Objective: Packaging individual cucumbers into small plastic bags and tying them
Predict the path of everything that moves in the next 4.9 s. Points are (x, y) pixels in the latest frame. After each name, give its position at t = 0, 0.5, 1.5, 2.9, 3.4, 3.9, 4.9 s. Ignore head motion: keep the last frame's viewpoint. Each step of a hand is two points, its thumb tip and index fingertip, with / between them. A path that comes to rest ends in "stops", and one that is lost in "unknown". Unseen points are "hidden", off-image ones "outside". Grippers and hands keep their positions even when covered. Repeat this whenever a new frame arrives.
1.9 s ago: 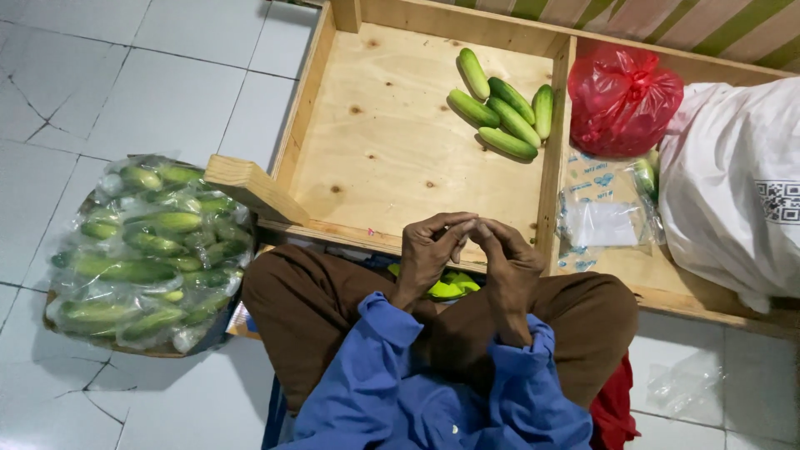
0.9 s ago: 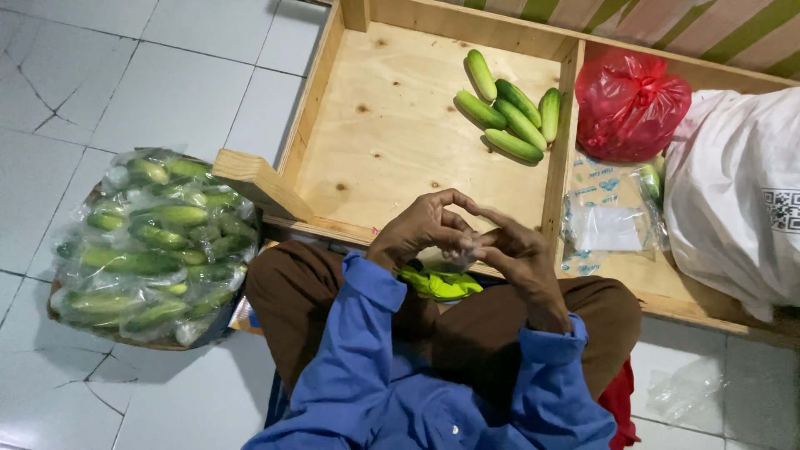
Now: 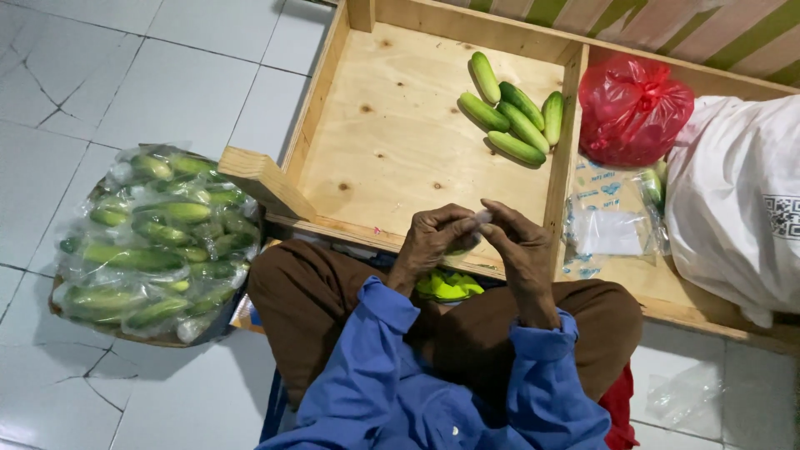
cucumber in a clear plastic bag: (465, 239) (460, 236) hidden (431, 220) (427, 226) (423, 228) (406, 233)
left hand: (475, 221)/(478, 219) (459, 203)/(454, 207) (451, 212)/(454, 203) (425, 211)/(427, 208) (425, 216)/(427, 209) (423, 219)/(421, 212) (407, 216)/(402, 209)
right hand: (480, 227)/(484, 210) (478, 218)/(483, 212) (458, 222)/(457, 217) (433, 213)/(433, 203) (428, 218)/(428, 206) (428, 217)/(425, 216) (414, 222)/(410, 213)

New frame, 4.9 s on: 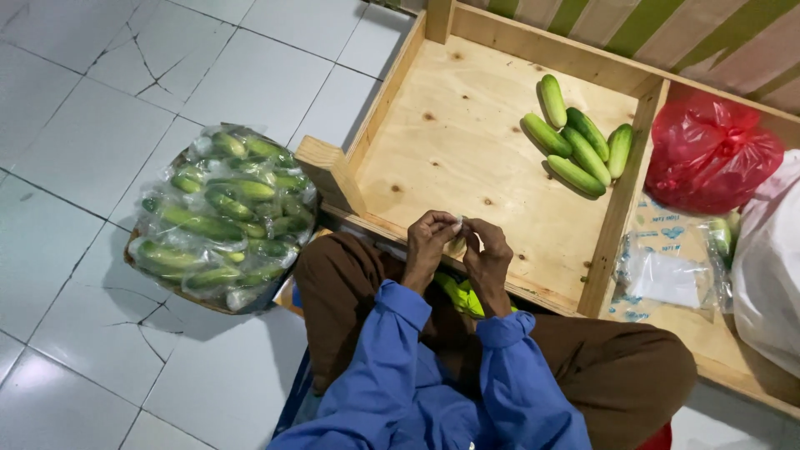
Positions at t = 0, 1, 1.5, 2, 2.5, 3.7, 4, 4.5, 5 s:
cucumber in a clear plastic bag: (456, 241) (454, 237) (431, 224) (358, 233) (241, 250) (182, 174) (183, 175) (188, 177) (196, 177)
left hand: (459, 224)/(456, 217) (462, 224)/(453, 216) (448, 235)/(432, 205) (378, 253)/(368, 224) (247, 269)/(240, 261) (171, 187)/(159, 179) (177, 189)/(167, 182) (184, 196)/(175, 181) (190, 198)/(186, 187)
right hand: (466, 231)/(464, 222) (469, 228)/(468, 226) (461, 209)/(463, 205) (405, 204)/(409, 201) (301, 214)/(307, 213) (248, 161)/(242, 157) (245, 157)/(242, 157) (248, 168)/(248, 167) (255, 173)/(249, 165)

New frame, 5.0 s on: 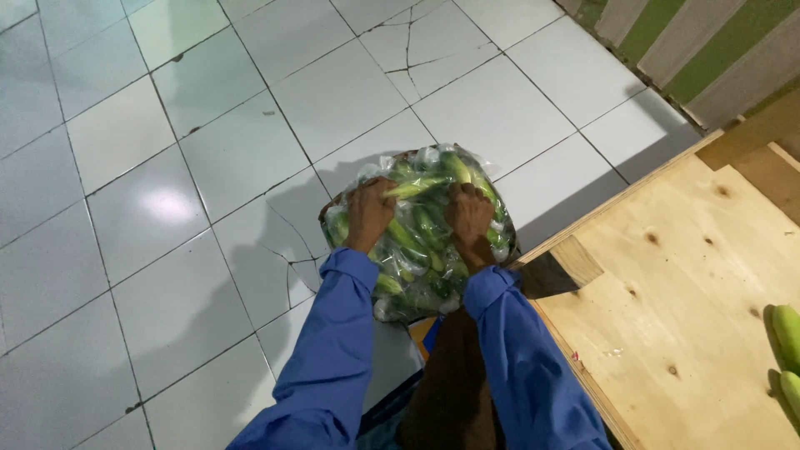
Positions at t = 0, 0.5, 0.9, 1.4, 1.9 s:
left hand: (393, 198)/(396, 188) (399, 193)/(400, 186) (402, 199)/(401, 181) (414, 191)/(414, 183) (453, 224)/(457, 218)
right hand: (454, 204)/(453, 194) (461, 194)/(459, 194) (457, 199)/(457, 192) (455, 204)/(456, 193) (469, 237)/(468, 218)

